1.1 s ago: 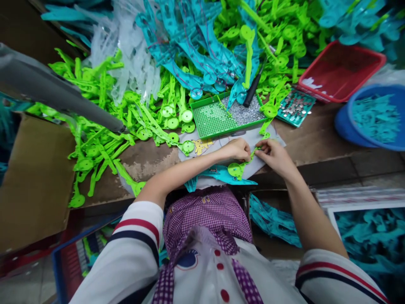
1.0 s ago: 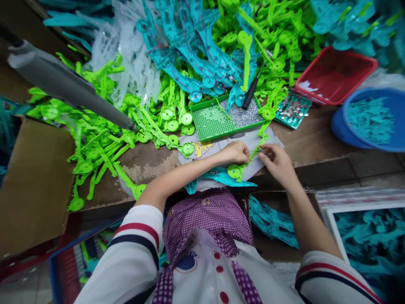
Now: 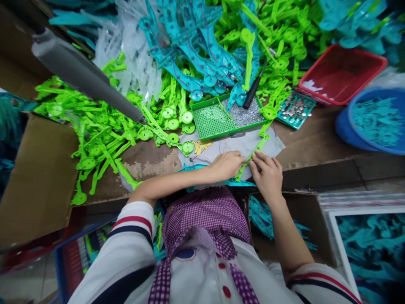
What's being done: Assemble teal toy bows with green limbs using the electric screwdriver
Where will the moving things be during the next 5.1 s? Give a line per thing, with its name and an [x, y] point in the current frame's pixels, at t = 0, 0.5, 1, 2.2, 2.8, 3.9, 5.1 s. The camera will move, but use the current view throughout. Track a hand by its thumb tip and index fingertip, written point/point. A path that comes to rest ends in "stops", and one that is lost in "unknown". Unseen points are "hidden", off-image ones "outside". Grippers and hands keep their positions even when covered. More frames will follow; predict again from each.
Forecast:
teal bow body: [190, 171] [190, 171] [188, 170] [188, 181] [188, 181] [189, 181] [185, 177]
left hand: [241, 164]/[242, 166] [232, 174]/[236, 174] [231, 168]/[233, 169] [215, 170]/[220, 173] [211, 170]/[218, 173] [214, 167]/[215, 174] [210, 186]/[215, 181]
right hand: [250, 163]/[249, 156] [250, 160]/[249, 157] [249, 163]/[251, 156] [226, 176]/[221, 171] [225, 177]/[222, 172] [222, 173]/[222, 174] [231, 172]/[230, 169]

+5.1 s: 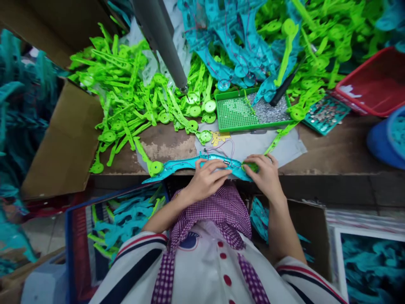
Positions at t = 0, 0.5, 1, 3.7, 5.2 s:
clear plastic limb insert: hidden hidden hidden [308, 119] [271, 161]
left hand: [225, 175]/[230, 172] [239, 163]/[240, 163] [240, 163]/[243, 160] [267, 300]/[267, 302] [246, 184]/[262, 169]
right hand: [246, 166]/[245, 164] [247, 163]/[246, 163] [265, 159]/[265, 152] [294, 152]/[302, 135] [264, 166]/[270, 171]

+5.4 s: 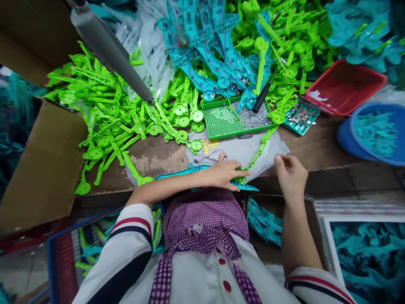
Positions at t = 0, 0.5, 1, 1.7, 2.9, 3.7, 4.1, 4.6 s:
green limb cover half: hidden hidden hidden [288, 103] [257, 151] [259, 155] [259, 154] [252, 154]
left hand: [239, 189]/[250, 174] [239, 190]/[249, 174] [239, 190]/[249, 174] [230, 199]/[236, 179] [246, 171]/[255, 162] [255, 173]/[261, 164] [254, 171]/[259, 162] [250, 169]/[249, 158]
right hand: [271, 157]/[271, 157] [266, 147]/[262, 144] [269, 149]/[266, 143] [281, 119]/[283, 119] unknown

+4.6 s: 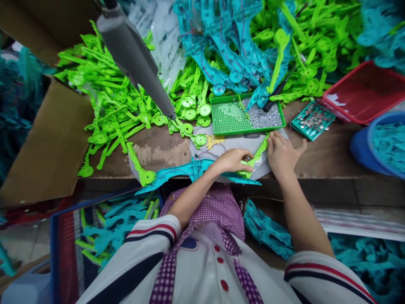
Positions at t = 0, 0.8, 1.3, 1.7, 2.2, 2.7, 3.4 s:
left hand: [253, 169]/[253, 158] [244, 168]/[241, 163] [240, 172]/[241, 165] [233, 172]/[236, 168] [236, 168]/[236, 164] [245, 168]/[245, 163] [244, 165]/[245, 163]
right hand: [272, 138]/[268, 134] [267, 137]/[267, 132] [247, 158]/[246, 150] [247, 158]/[245, 149] [247, 157]/[245, 150] [273, 145]/[270, 136] [252, 165]/[257, 159]

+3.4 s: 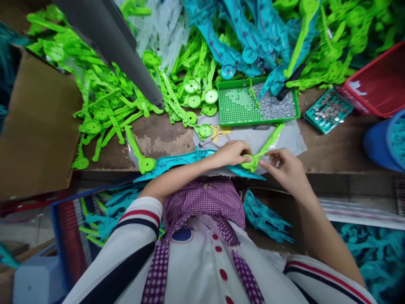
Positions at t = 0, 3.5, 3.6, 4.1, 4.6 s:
gray electric screwdriver: [111, 44] [225, 46] [245, 43] [250, 32] [256, 31]
green limb cover half: [265, 149] hidden [254, 161] stops
right hand: [259, 160]/[264, 153] [178, 48]/[185, 51] [204, 41]/[210, 48] [221, 21]/[224, 38] [229, 21]/[230, 45]

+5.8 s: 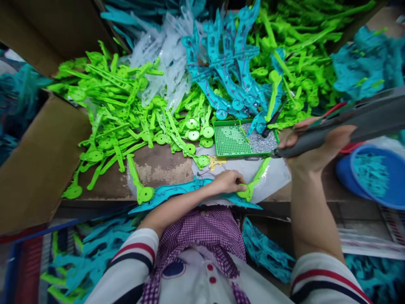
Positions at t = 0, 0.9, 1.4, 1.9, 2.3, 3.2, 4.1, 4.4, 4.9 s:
gray electric screwdriver: [345, 128] [342, 150] [342, 157] [332, 142] [326, 133] hidden [281, 110] [280, 109] [333, 163]
green limb cover half: [257, 177] [253, 186] [253, 186] [259, 177] [258, 178] stops
left hand: [245, 190]/[244, 186] [250, 175]/[248, 174] [258, 178]/[256, 177] [244, 196]/[247, 191] stops
right hand: [353, 129]/[296, 132] [333, 162]/[280, 151] [328, 167]/[286, 156] unknown

